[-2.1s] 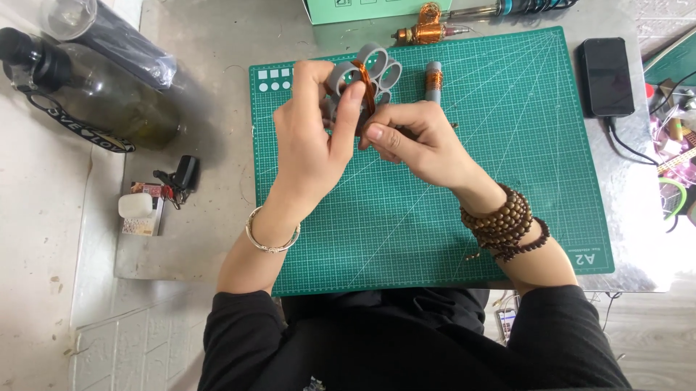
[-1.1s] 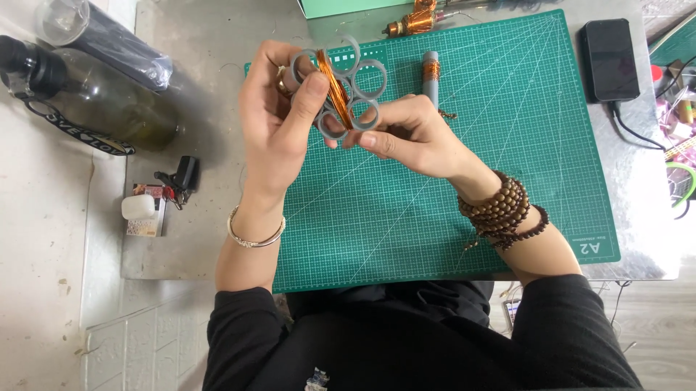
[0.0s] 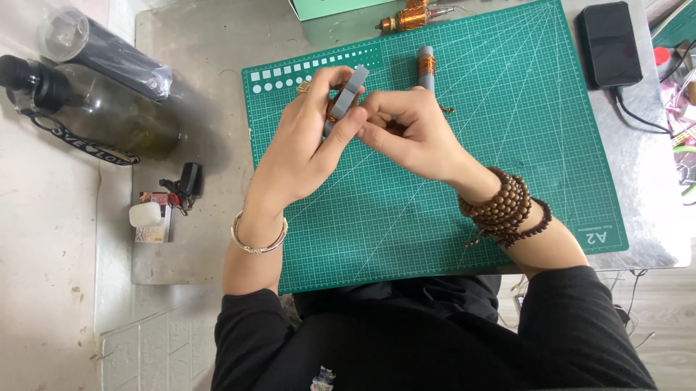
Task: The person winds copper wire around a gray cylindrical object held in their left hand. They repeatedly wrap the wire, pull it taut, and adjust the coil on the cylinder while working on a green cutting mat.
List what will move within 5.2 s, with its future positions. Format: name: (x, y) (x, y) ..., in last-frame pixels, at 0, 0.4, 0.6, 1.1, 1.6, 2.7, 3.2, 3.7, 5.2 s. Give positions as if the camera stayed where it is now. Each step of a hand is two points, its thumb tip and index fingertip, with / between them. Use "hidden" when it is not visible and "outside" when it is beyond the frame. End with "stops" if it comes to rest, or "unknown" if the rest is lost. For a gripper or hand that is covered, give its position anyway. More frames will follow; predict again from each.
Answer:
gray multi-ring spool wound with copper wire: (345, 101) (344, 101) (347, 102) (355, 105) (344, 110) (308, 168) (274, 183) (243, 232) (106, 374)
left hand: (362, 110)/(359, 84) (359, 127)/(359, 84) (360, 125)/(360, 80) (368, 126)/(363, 107) (358, 132)/(346, 129) (296, 191)/(335, 149) (243, 217)/(309, 171) (191, 282)/(283, 221) (143, 340)/(164, 351)
right hand: (355, 125)/(381, 141) (357, 129)/(364, 132) (359, 130)/(366, 130) (364, 132)/(376, 133) (375, 120)/(383, 121) (392, 122)/(395, 121) (401, 100)/(409, 100) (408, 86)/(415, 87) (426, 54)/(429, 57)

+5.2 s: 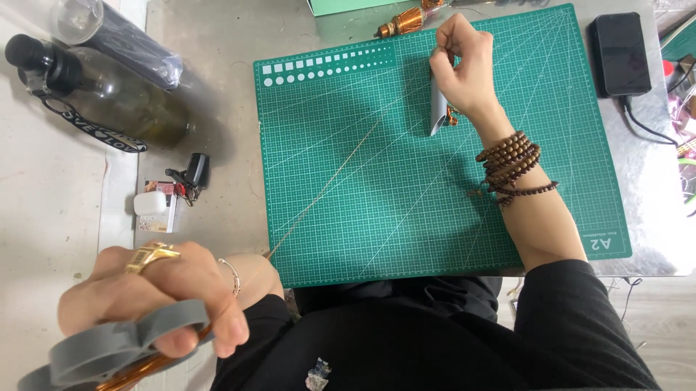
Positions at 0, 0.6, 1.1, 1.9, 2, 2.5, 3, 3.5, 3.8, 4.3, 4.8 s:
gray multi-ring spool wound with copper wire: (130, 350) (221, 250) (310, 134) (341, 134) (352, 137) (383, 126) (332, 65) (370, 131) (375, 104) (296, 80) (322, 119)
left hand: (167, 318)/(187, 330) (249, 247)/(277, 253) (331, 138)/(349, 135) (358, 162)/(348, 134) (354, 156)/(370, 140) (387, 140)/(375, 127) (309, 68)/(318, 55) (367, 127)/(359, 130) (383, 109)/(366, 107) (277, 89)/(272, 82) (309, 125)/(286, 106)
right hand: (442, 52)/(445, 55) (450, 57)/(431, 61) (378, 167)/(355, 135) (388, 141)/(384, 147) (383, 128)/(382, 137) (410, 93)/(414, 109) (373, 134)/(371, 148) (386, 109)/(391, 121) (399, 96)/(405, 116) (363, 150)/(351, 162) (372, 126)/(363, 137)

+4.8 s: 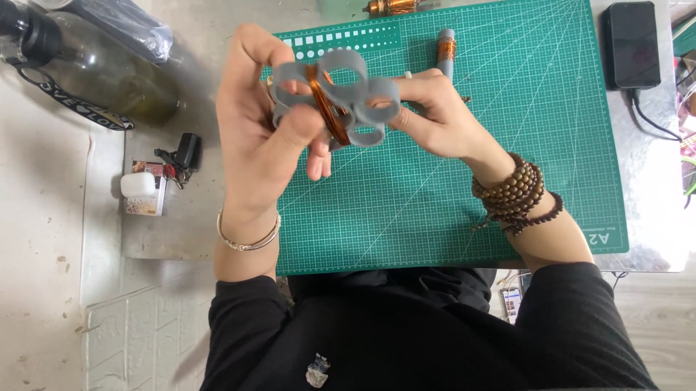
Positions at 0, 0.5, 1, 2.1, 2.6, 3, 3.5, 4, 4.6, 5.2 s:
gray multi-ring spool wound with copper wire: (332, 100) (360, 107) (375, 61) (379, 118) (383, 114) (377, 116) (365, 129) (316, 194) (238, 262) (175, 288)
left hand: (318, 106)/(291, 84) (383, 120)/(368, 108) (387, 63)/(366, 58) (381, 123)/(375, 126) (386, 124)/(380, 124) (376, 124)/(371, 124) (359, 142)/(357, 131) (303, 208)/(303, 199) (213, 286)/(210, 270) (142, 311)/(145, 297)
right hand: (379, 111)/(368, 122) (404, 83)/(397, 98) (397, 65)/(396, 77) (379, 134)/(381, 129) (384, 127)/(388, 134) (399, 124)/(402, 127) (415, 121)/(421, 126) (428, 122)/(429, 125) (464, 107)/(467, 113) (500, 77)/(504, 84)

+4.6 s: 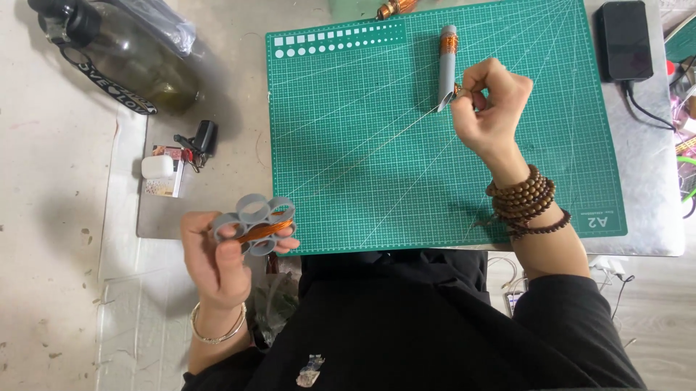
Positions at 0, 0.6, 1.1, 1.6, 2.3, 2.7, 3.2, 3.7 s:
gray multi-ring spool wound with copper wire: (254, 225) (197, 247) (126, 267) (125, 243) (359, 92) (372, 76) (372, 81) (360, 71)
left hand: (233, 243)/(229, 232) (167, 263)/(170, 253) (79, 277)/(106, 253) (118, 252)/(98, 250) (380, 112)/(352, 84) (369, 80)/(368, 69) (384, 91)/(370, 85) (349, 63)/(354, 67)
right hand: (465, 94)/(468, 99) (499, 67)/(503, 73) (480, 67)/(485, 71) (464, 81)/(459, 80) (380, 132)/(363, 120) (405, 103)/(397, 118) (402, 79)/(397, 81) (380, 106)/(375, 117)

